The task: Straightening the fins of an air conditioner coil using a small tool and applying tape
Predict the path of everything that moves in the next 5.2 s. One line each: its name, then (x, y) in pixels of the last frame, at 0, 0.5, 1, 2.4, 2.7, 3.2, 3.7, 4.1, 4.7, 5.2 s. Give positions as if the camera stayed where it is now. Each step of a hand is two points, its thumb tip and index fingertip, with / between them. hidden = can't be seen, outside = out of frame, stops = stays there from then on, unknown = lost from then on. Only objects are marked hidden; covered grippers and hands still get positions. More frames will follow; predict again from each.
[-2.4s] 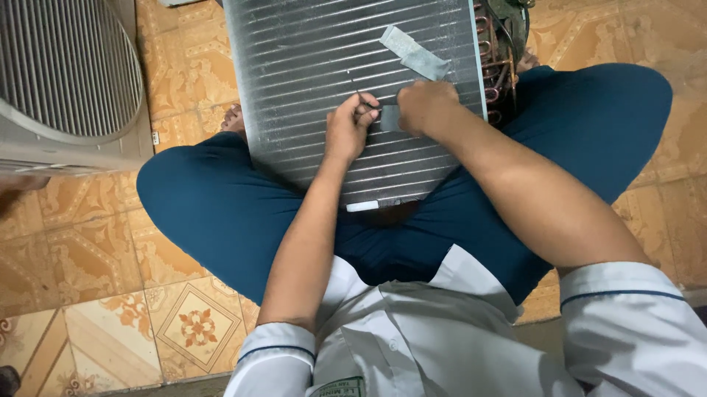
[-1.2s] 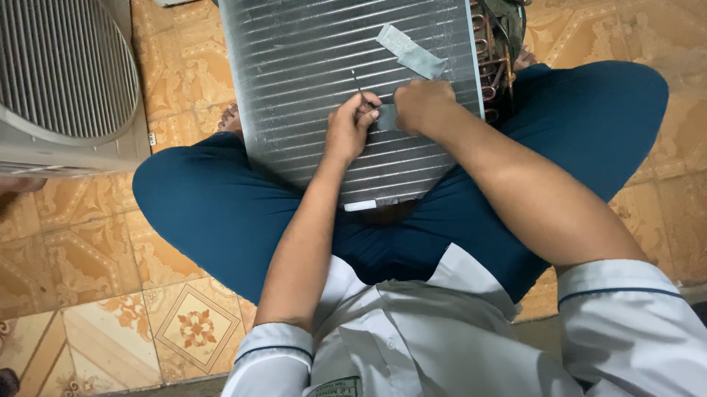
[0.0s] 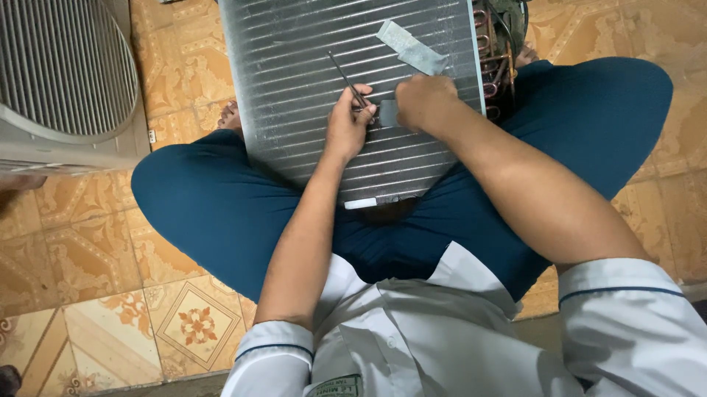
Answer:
thin metal tweezers: (352, 88) (352, 89) (354, 89) (354, 94) (351, 94) (352, 94) (356, 92) (372, 88) (345, 88) (349, 84)
flat grey metal plate with rounded corners: (401, 112) (401, 112) (400, 113) (400, 114) (400, 114) (400, 114) (399, 113) (402, 111) (410, 86) (364, 96)
left hand: (370, 109)/(367, 91) (369, 108)/(370, 91) (367, 110)/(373, 94) (367, 116)/(374, 103) (364, 118)/(370, 103) (364, 119)/(370, 104) (367, 107)/(372, 91) (374, 106)/(374, 90) (345, 86)/(359, 107) (349, 90)/(363, 107)
right hand: (404, 108)/(417, 110) (407, 106)/(417, 111) (408, 118)/(414, 110) (409, 117)/(416, 111) (407, 117)/(416, 110) (407, 114)/(413, 107) (408, 113)/(412, 107) (414, 115)/(417, 108) (409, 82)/(418, 71) (371, 108)/(380, 93)

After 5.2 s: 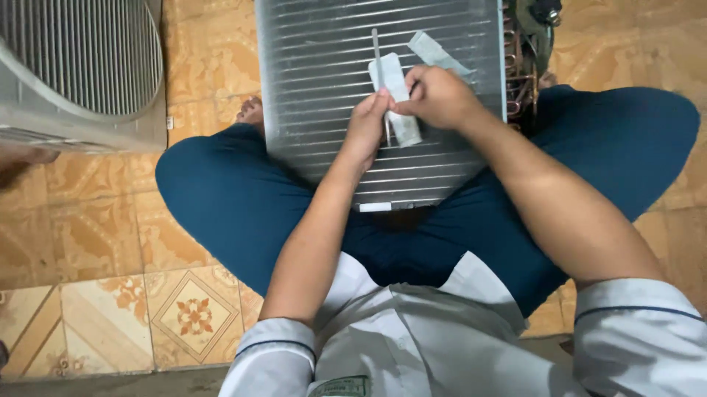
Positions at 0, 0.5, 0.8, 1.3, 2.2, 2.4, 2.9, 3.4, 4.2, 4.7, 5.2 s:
thin metal tweezers: (381, 86) (394, 105) (401, 117) (476, 89) (443, 98) (443, 92) (438, 92) (435, 91) (436, 92) (421, 93) (415, 88)
flat grey metal plate with rounded corners: (394, 99) (376, 138) (371, 135) (351, 111) (372, 136) (373, 133) stops
left hand: (380, 92)/(391, 111) (388, 130)/(384, 139) (392, 119)/(363, 144) (359, 132)/(344, 95) (362, 143)/(373, 140) (360, 143)/(372, 138) (366, 136)/(373, 127) (363, 141)/(374, 132) (362, 140)/(372, 135) (368, 135)/(376, 126) (360, 138)/(370, 129)
right hand: (400, 112)/(411, 98) (398, 124)/(397, 113) (394, 113)/(397, 108) (446, 104)/(460, 101) (437, 111)/(447, 113) (436, 104)/(445, 107) (436, 105)/(443, 106) (433, 104)/(444, 107) (439, 101)/(446, 103) (433, 107)/(435, 108) (415, 118)/(405, 113)

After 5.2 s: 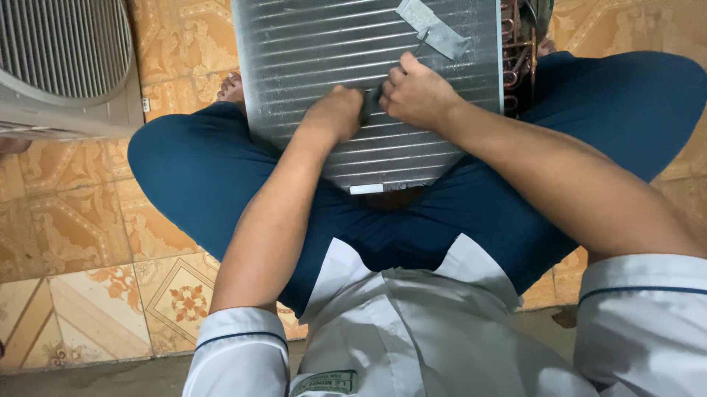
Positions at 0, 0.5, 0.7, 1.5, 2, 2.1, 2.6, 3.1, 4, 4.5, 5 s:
thin metal tweezers: (402, 66) (415, 72) (422, 73) (436, 73) (446, 67) (445, 69) (442, 63) (442, 63) (439, 67) stops
right hand: (403, 98)/(392, 93) (409, 99)/(401, 95) (408, 93)/(405, 91) (409, 89)/(399, 90) (425, 84)/(432, 93) (425, 84)/(434, 92) (424, 94)/(438, 97) (429, 86)/(439, 89) (426, 90)/(437, 93) stops

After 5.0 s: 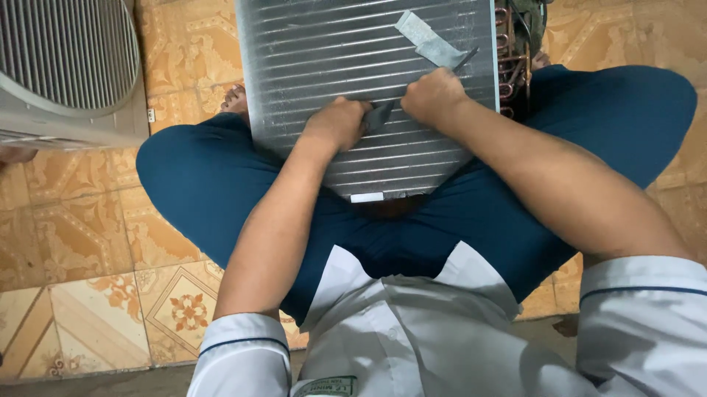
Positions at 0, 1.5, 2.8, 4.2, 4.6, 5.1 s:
left hand: (358, 127)/(366, 116) (359, 128)/(365, 122) (356, 123)/(364, 120) (360, 123)/(360, 129) stops
right hand: (424, 97)/(431, 100) (431, 89)/(436, 93) (417, 99)/(435, 102) (405, 106)/(411, 110) (410, 104)/(416, 107) (407, 110)/(415, 112)

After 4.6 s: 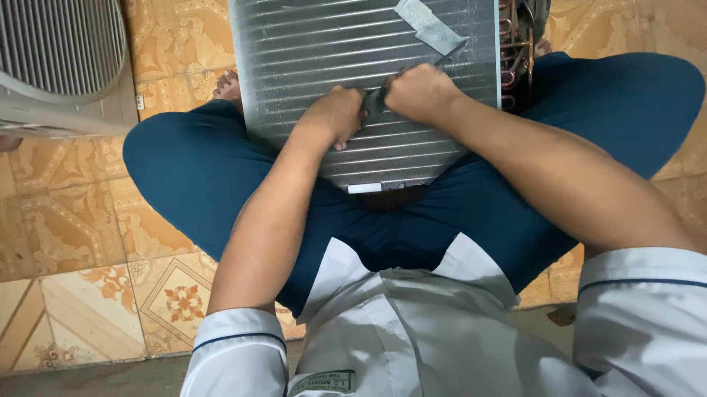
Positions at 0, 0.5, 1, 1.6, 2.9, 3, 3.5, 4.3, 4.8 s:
left hand: (359, 115)/(357, 117) (355, 117)/(357, 119) (353, 118)/(362, 117) (351, 123)/(358, 119) (342, 124)/(360, 111) (353, 120)/(353, 131) (355, 119)/(355, 125) (355, 123)/(358, 127) (348, 123)/(355, 124)

